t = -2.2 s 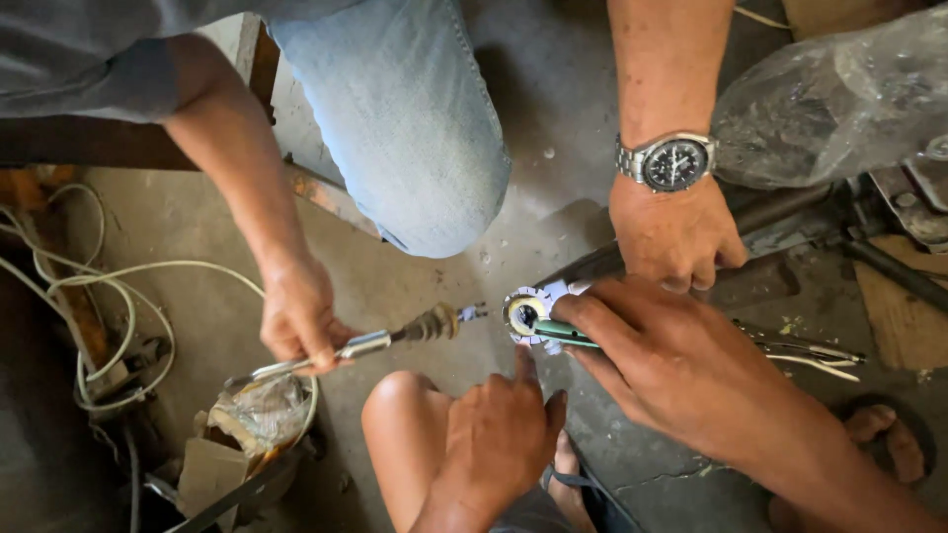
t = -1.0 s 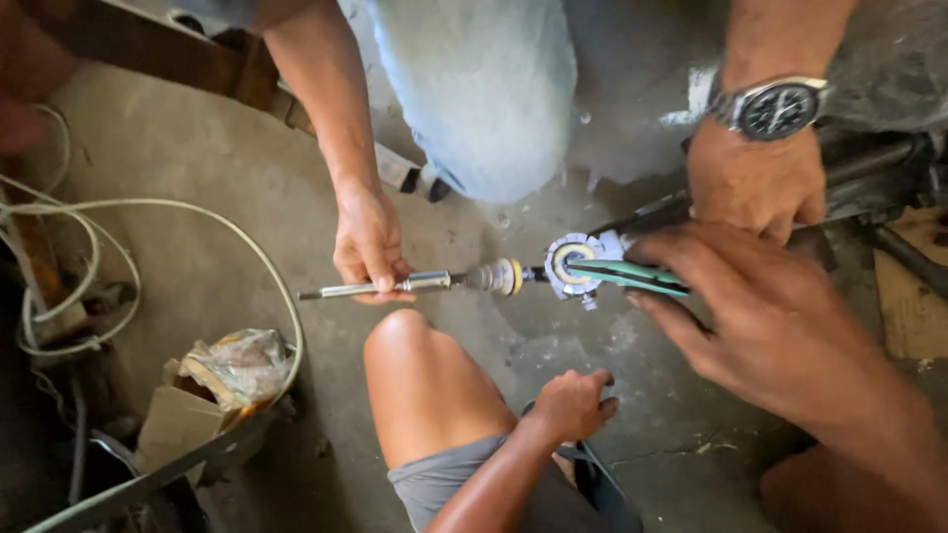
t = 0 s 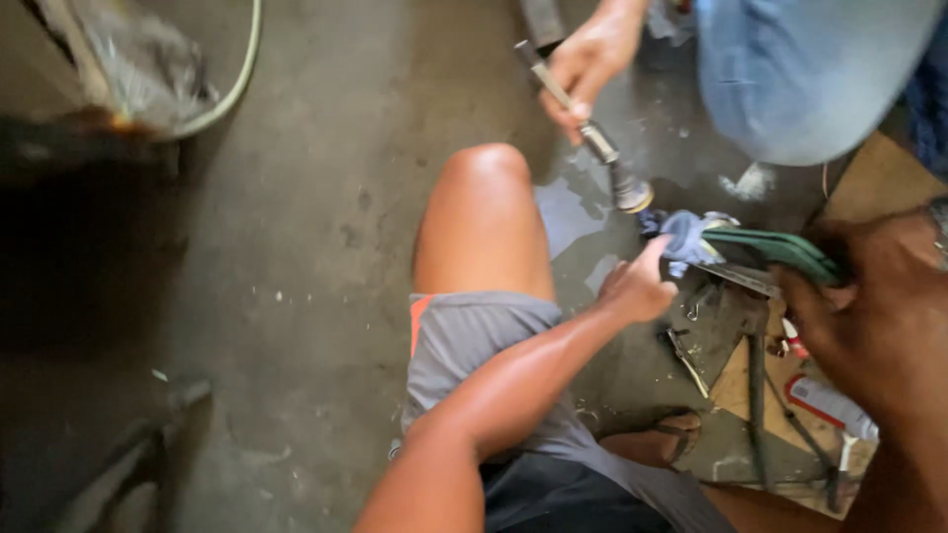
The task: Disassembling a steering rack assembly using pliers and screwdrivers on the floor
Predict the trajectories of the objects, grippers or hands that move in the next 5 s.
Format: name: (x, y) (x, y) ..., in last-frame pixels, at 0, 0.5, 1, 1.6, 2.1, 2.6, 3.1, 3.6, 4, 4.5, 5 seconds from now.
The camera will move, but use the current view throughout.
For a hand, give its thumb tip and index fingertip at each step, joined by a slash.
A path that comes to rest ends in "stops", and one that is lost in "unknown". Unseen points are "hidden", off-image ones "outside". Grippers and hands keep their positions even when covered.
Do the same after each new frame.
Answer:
teal keypad mobile phone: (773, 252) (777, 237) (764, 249) (715, 222) (681, 216) (594, 219) (560, 215) (562, 210) (559, 208) (563, 211) (542, 206)
left hand: (663, 289)/(668, 236) (658, 291)/(676, 242) (647, 288)/(662, 258) (699, 235)/(709, 204) (652, 236)/(683, 172) (599, 233)/(590, 206) (561, 226)/(557, 209) (561, 218)/(560, 204) (558, 215)/(558, 202) (562, 219)/(560, 205) (544, 217)/(536, 200)
right hand: (788, 272)/(815, 235) (787, 259)/(826, 216) (781, 259)/(805, 238) (757, 242)/(787, 216) (743, 250)/(755, 250) (682, 275)/(718, 220) (679, 274)/(695, 218) (680, 270)/(711, 207) (684, 273)/(715, 209) (688, 273)/(715, 210) (723, 306)/(719, 274)

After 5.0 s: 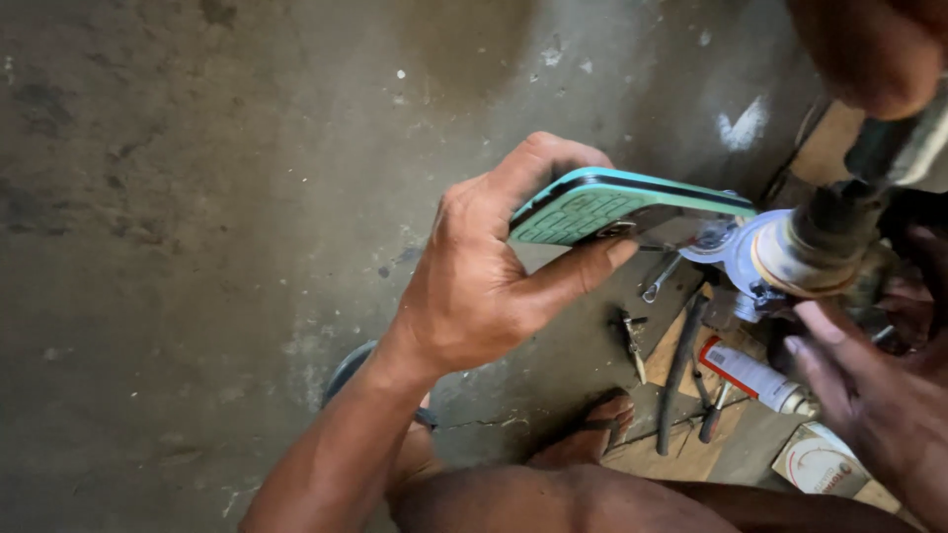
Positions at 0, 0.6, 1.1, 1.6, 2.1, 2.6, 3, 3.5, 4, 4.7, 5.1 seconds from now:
teal keypad mobile phone: (625, 210) (650, 248) (642, 250) (647, 272) (663, 292) (682, 303) (690, 310) (674, 318) (670, 310) (676, 315) (946, 452)
left hand: (629, 246)/(604, 190) (650, 281)/(639, 227) (643, 289)/(618, 235) (646, 304)/(617, 251) (660, 319)/(631, 271) (681, 332)/(651, 280) (687, 341)/(657, 285) (674, 331)/(667, 307) (673, 325)/(661, 301) (679, 333)/(661, 302) (923, 453)/outside
right hand: (797, 352)/(799, 303) (735, 323)/(780, 239) (780, 341)/(794, 269) (851, 337)/(855, 312) (694, 428)/(681, 387) unknown

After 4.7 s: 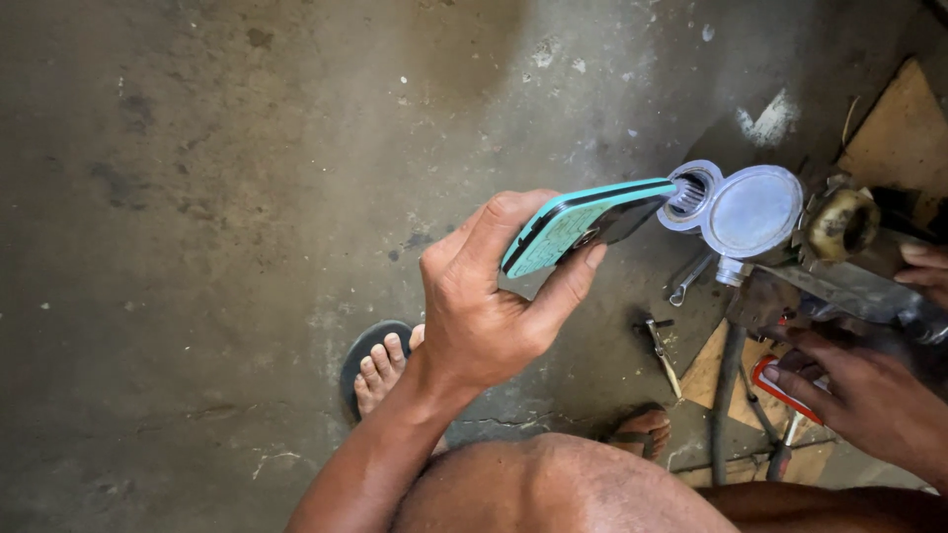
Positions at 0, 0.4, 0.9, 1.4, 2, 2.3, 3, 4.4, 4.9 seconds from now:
teal keypad mobile phone: (587, 225) (774, 287) outside outside outside outside outside hidden hidden
left hand: (596, 246)/(567, 209) (765, 298)/(788, 252) outside (789, 353)/(800, 291) (697, 250)/(704, 201) (700, 250)/(715, 191) (822, 207)/(838, 193) (577, 150)/(570, 146) (545, 165)/(527, 163)

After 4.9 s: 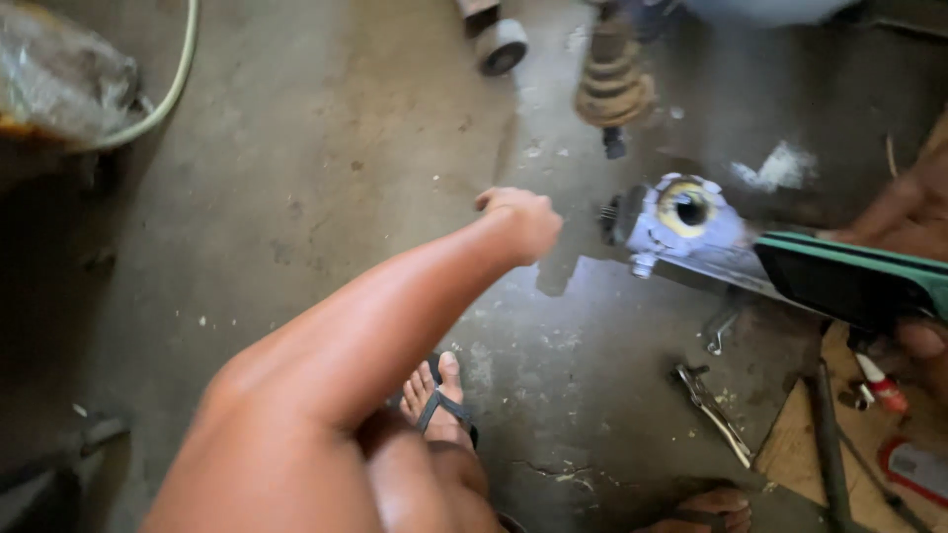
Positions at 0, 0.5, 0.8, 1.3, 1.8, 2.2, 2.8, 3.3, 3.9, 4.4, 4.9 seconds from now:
teal keypad mobile phone: hidden (941, 317) (943, 325) (864, 290) (862, 290) (890, 302) (907, 304) (908, 283) (903, 287) (902, 290) (897, 292)
left hand: (542, 228)/(532, 229) (507, 253)/(506, 254) (580, 335)/(533, 312) (625, 341)/(657, 235) (649, 360)/(666, 222) (640, 349)/(661, 207) (647, 352)/(673, 198) (627, 344)/(663, 183) (636, 350)/(659, 208) (595, 394)/(553, 349) (482, 239)/(479, 236)

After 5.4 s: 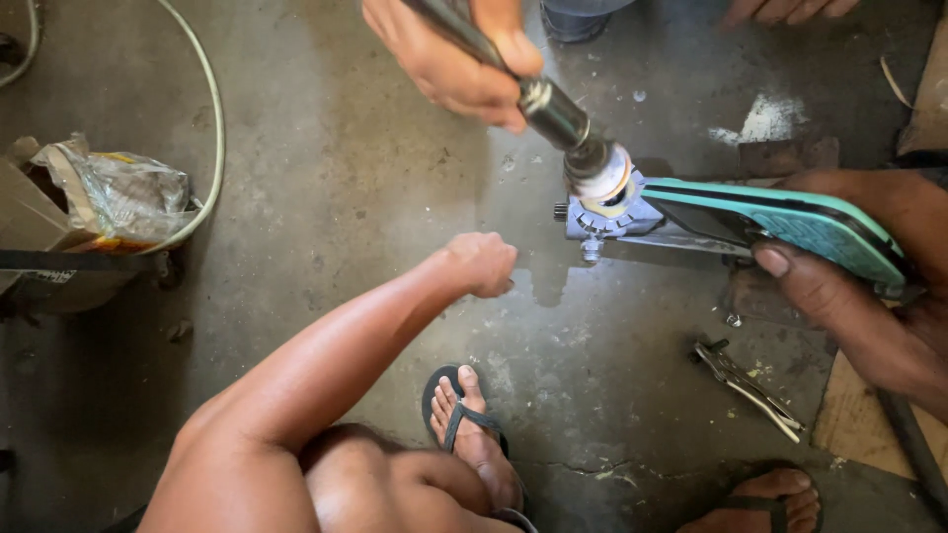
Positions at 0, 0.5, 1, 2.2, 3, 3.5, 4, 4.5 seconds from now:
teal keypad mobile phone: (775, 227) (789, 224) (801, 224) outside (916, 476) (925, 430) outside outside
metal lever shaft with rubber boot: (548, 111) (548, 111) (548, 111) (457, 240) (484, 249) stops
left hand: (512, 287)/(500, 272) (506, 285)/(495, 265) (511, 271)/(503, 249) (476, 243)/(468, 263) (504, 253)/(479, 270) stops
right hand: (774, 256)/(786, 184) (784, 249)/(797, 182) (793, 253)/(818, 180) (475, 409)/(457, 413) (466, 415)/(449, 416) (465, 407)/(437, 408) (465, 424)/(446, 430) (471, 424)/(445, 425)

